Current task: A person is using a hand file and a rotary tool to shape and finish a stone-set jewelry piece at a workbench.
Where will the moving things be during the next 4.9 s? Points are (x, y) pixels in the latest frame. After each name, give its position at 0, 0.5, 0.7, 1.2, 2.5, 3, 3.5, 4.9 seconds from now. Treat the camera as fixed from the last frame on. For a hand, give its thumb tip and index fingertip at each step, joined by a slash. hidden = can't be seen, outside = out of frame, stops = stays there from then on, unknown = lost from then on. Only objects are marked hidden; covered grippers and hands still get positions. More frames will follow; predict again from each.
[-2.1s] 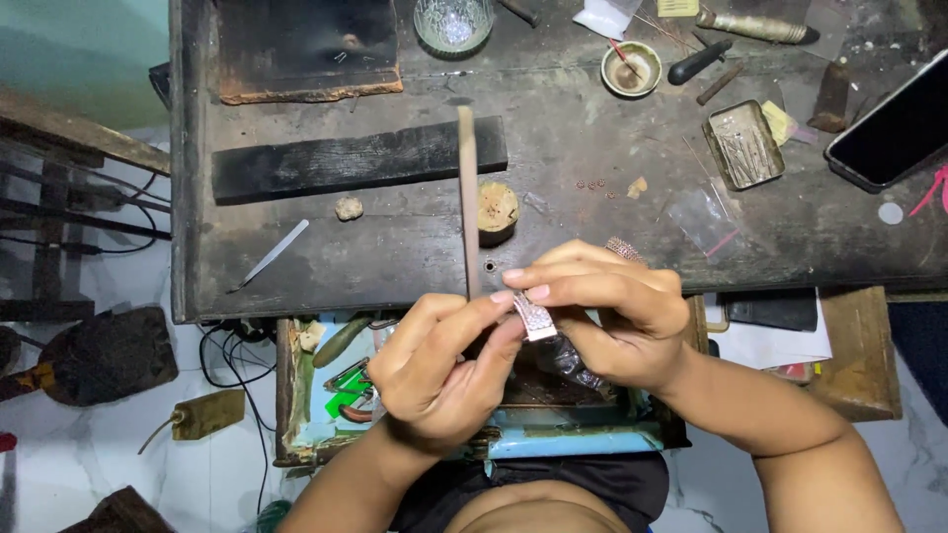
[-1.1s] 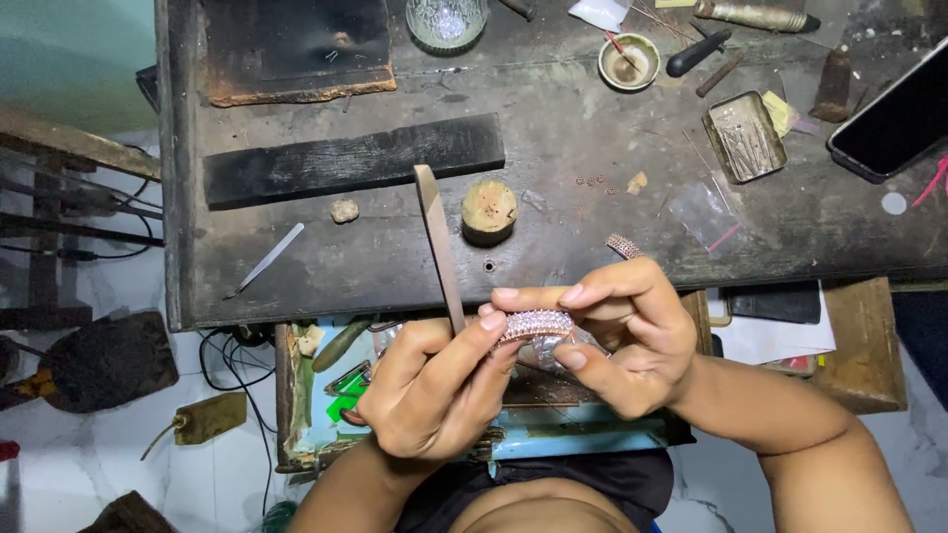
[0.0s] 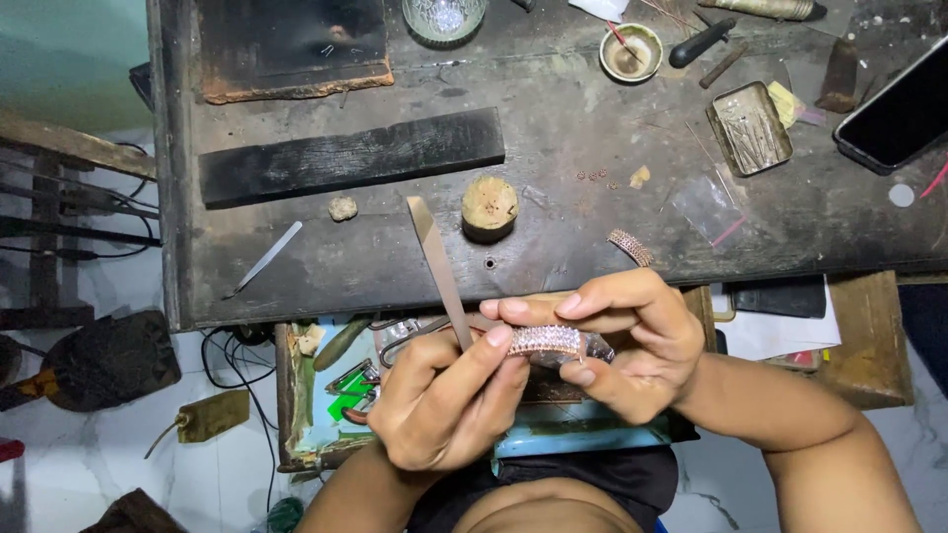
long flat metal hand file: (450, 299) (449, 294) (455, 239) (461, 274) (457, 263) (447, 254) (446, 244) (494, 259)
curved stone-set jewelry piece: (547, 341) (547, 340) (542, 338) (535, 326) (547, 332) (545, 322) (509, 244) (506, 218)
left hand: (516, 355)/(492, 336) (514, 354)/(493, 333) (517, 327)/(502, 299) (519, 343)/(500, 325) (512, 339)/(494, 312) (505, 331)/(491, 309) (474, 294)/(441, 256) (488, 294)/(490, 268)
right hand: (578, 365)/(572, 313) (572, 363)/(572, 312) (566, 353)/(562, 320) (543, 346)/(551, 315) (547, 392)/(576, 326) (555, 399)/(570, 312) (509, 247)/(522, 231) (516, 216)/(521, 220)

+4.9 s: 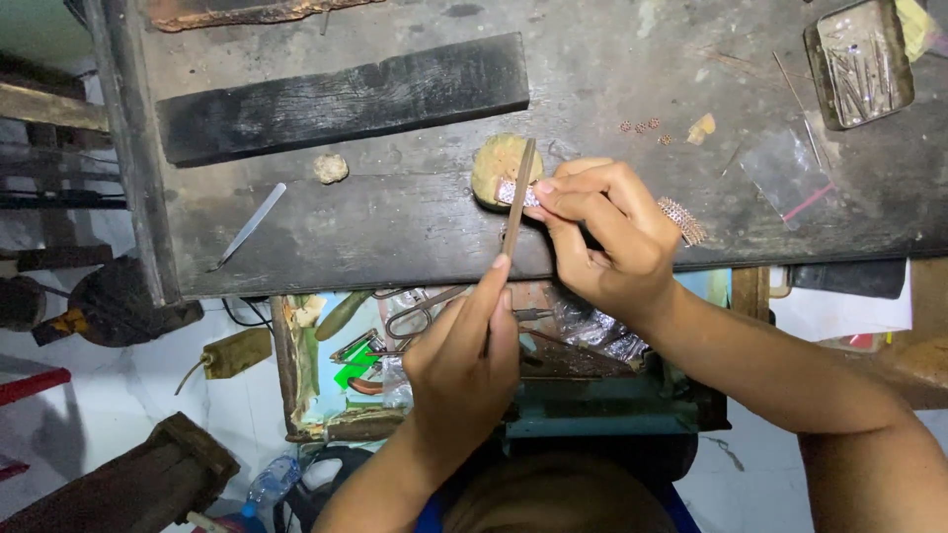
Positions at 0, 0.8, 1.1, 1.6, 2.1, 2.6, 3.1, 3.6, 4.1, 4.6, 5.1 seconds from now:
long flat metal hand file: (507, 252) (520, 191) (508, 263) (505, 261) (506, 261) (505, 253) (507, 246) (511, 222) (510, 201) (521, 192) (504, 194)
left hand: (499, 295)/(502, 264) (508, 241)/(514, 207) (505, 301)/(502, 271) (500, 295)/(512, 262) (500, 295)/(513, 265) (498, 290)/(502, 264) (500, 286)/(504, 261) (498, 264)/(512, 229) (497, 242)/(512, 203) (503, 240)/(523, 204) (493, 244)/(508, 206)

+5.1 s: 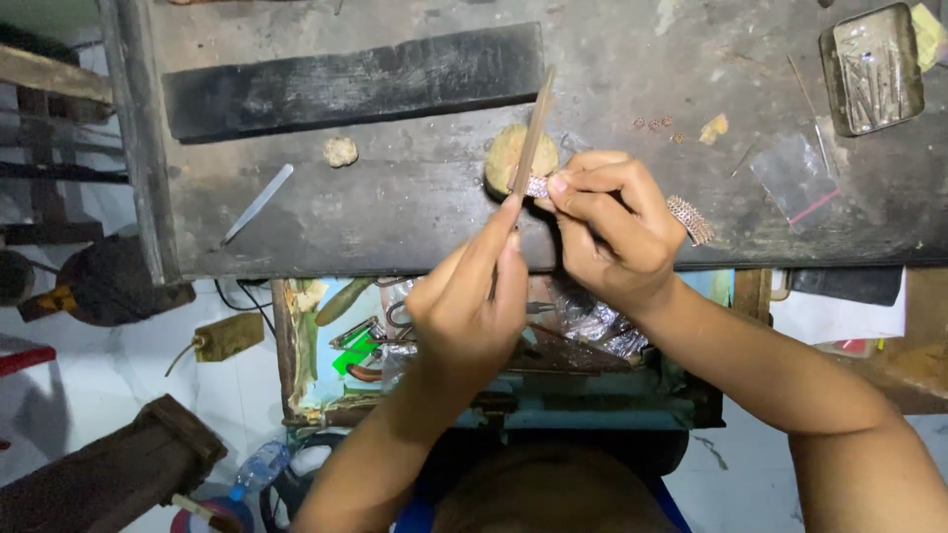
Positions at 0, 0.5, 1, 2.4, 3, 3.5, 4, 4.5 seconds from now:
long flat metal hand file: (521, 184) (515, 231) (518, 233) (511, 175) (508, 212) (504, 174) (490, 183) (488, 238)
left hand: (507, 234)/(525, 196) (507, 277)/(517, 242) (507, 273)/(520, 237) (497, 232)/(502, 201) (496, 260)/(509, 222) (488, 217)/(506, 180) (481, 234)/(497, 193) (480, 281)/(490, 243)

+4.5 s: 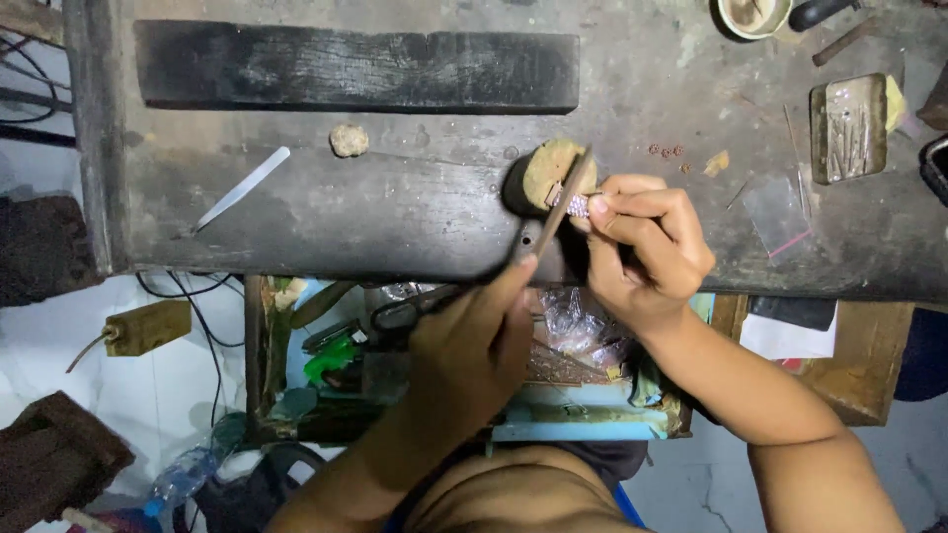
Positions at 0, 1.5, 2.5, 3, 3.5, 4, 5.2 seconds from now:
long flat metal hand file: (536, 253) (540, 216) (566, 192) (567, 192) (564, 239) (576, 204) (536, 204)
curved stone-set jewelry piece: (578, 204) (571, 203) (582, 205) (580, 208) (586, 208) (587, 208) (604, 245)
left hand: (521, 296)/(541, 259) (525, 266)/(540, 232) (544, 242)/(563, 212) (547, 244)/(571, 211) (549, 280)/(570, 255) (560, 248)/(580, 220) (569, 265)/(573, 237)
right hand: (594, 200)/(592, 217) (596, 198)/(592, 213) (602, 196)/(597, 214) (603, 197)/(598, 216) (605, 200)/(601, 218) (605, 201)/(599, 223) (616, 250)/(626, 246)

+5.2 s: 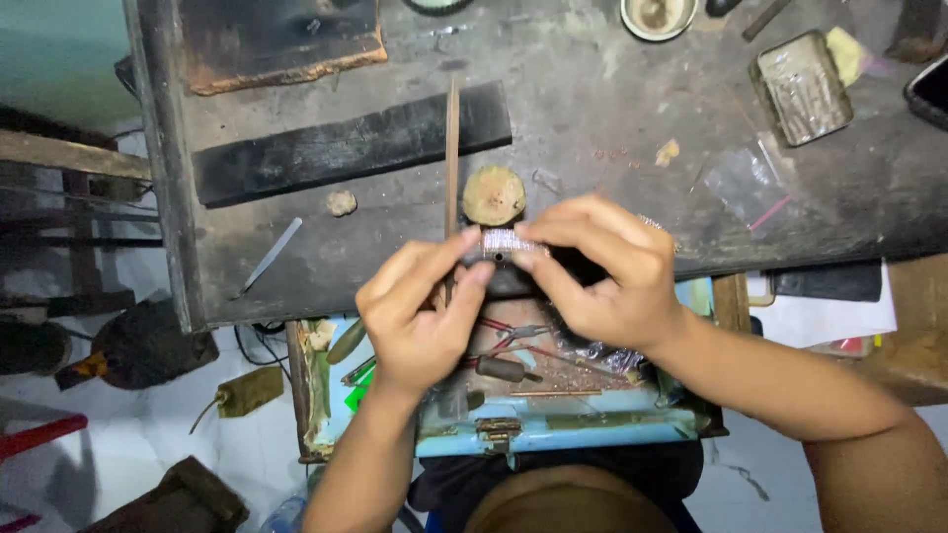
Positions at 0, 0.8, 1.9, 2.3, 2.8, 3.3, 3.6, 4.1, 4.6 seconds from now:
long flat metal hand file: (450, 219) (459, 264) (359, 284) stops
curved stone-set jewelry piece: (507, 241) (518, 342) (501, 217) (509, 214) (505, 214) (505, 214) (504, 215) (504, 221) (455, 208)
short graver tool with thick gray handle: (507, 370) (507, 370) (507, 370) (507, 370) (505, 371) (475, 324) (455, 265) (435, 261) (420, 239)
left hand: (487, 264)/(477, 239) (493, 353)/(477, 319) (347, 314)/(332, 293) (373, 392)/(384, 382) (476, 382)/(484, 371) (458, 335)/(487, 303) (464, 262)/(467, 224) (444, 251)/(454, 214) (453, 227)/(444, 216)
right hand: (517, 244)/(522, 238) (530, 354)/(531, 323) (512, 221)/(520, 213) (514, 216)/(530, 209) (513, 221)/(530, 215) (509, 222)/(524, 210) (506, 226)/(525, 212) (518, 223)/(527, 216) (471, 198)/(454, 191)

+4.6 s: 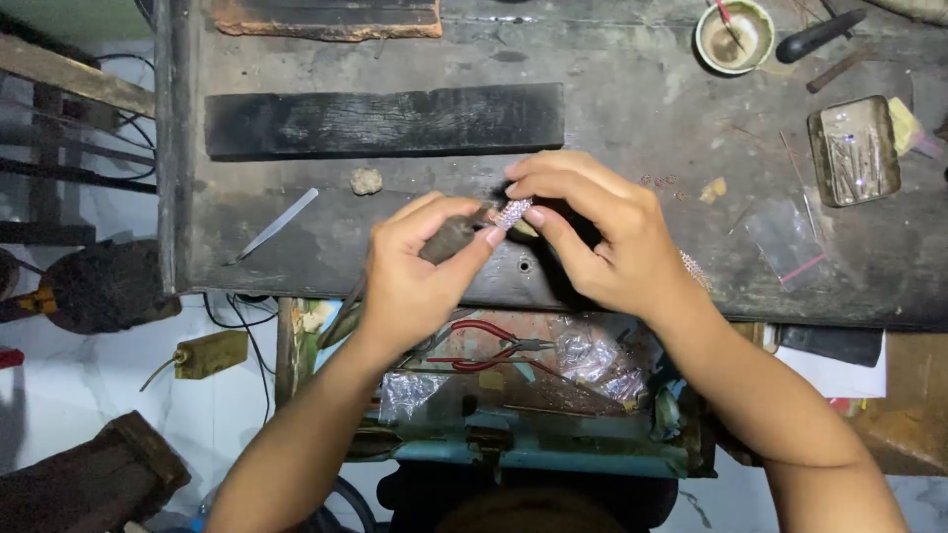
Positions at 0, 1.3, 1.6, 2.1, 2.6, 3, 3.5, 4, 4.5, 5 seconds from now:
curved stone-set jewelry piece: (512, 213) (530, 207) stops
short graver tool with thick gray handle: (452, 235) (469, 246) (481, 252) (485, 252) (486, 249) (493, 257) (500, 256) (489, 251) (484, 249) (495, 244)
left hand: (498, 231)/(491, 218) (478, 261)/(451, 240) (492, 263)/(466, 248) (493, 263)/(468, 251) (494, 260)/(466, 248) (500, 260)/(475, 261) (513, 257)/(484, 258) (494, 249)/(475, 252) (497, 256)/(469, 251) (504, 250)/(478, 248)
right hand: (533, 206)/(514, 195) (509, 234)/(537, 187) (512, 227)/(539, 187) (511, 226)/(539, 190) stops

